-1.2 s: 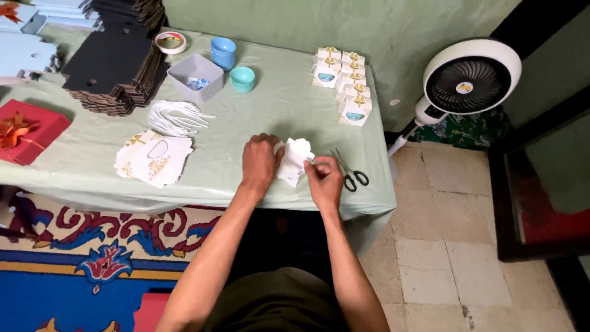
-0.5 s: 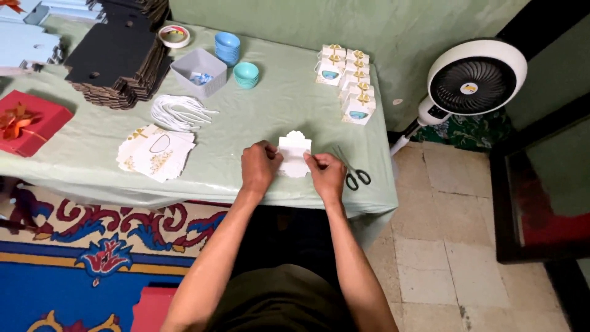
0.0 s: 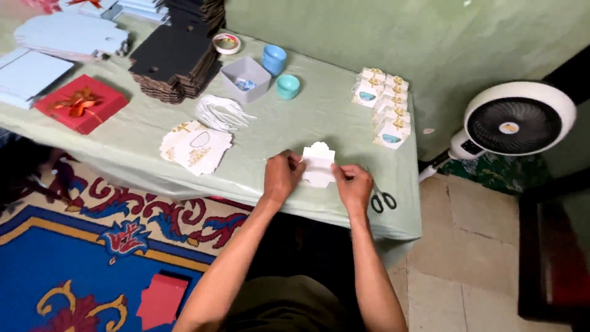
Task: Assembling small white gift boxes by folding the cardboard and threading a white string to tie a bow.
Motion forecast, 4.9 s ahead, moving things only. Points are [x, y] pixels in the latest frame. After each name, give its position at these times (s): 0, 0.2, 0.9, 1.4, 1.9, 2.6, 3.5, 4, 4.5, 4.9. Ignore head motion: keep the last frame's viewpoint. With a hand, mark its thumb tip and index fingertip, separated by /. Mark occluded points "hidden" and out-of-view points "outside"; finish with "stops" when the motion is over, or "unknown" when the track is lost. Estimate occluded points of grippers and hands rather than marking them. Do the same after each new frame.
small teal cup: [288, 84] [288, 84] [282, 92] [289, 88] [293, 91] [299, 88] [338, 140] [337, 148] [326, 152] [323, 153]
left hand: [302, 165]/[299, 163] [289, 144]/[287, 148] [285, 105]/[271, 83] [291, 100]/[279, 76] [301, 103]/[281, 87] [298, 89]/[293, 82] [336, 128]/[329, 143] [335, 145]/[322, 131] [312, 175]/[309, 149] [311, 164]/[308, 150]
right hand: [334, 168]/[340, 169] [344, 150]/[346, 149] [297, 95]/[297, 92] [299, 90]/[299, 87] [299, 92]/[299, 90] [310, 92]/[311, 88] [338, 147]/[347, 126] [337, 160]/[346, 137] [329, 161]/[336, 143] [324, 160]/[332, 146]

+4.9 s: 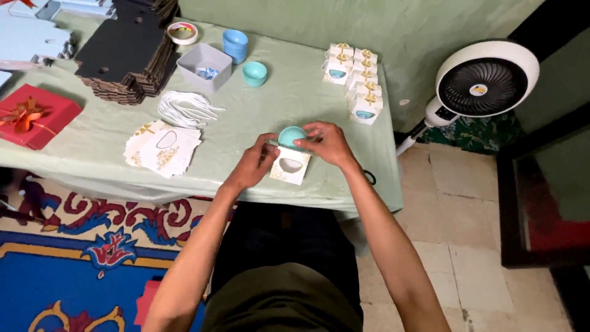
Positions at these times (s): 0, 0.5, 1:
small teal cup: [292, 138] [291, 145] [292, 162]
right hand: [295, 145]/[302, 130] [296, 147]/[299, 138] [291, 143]/[294, 143]

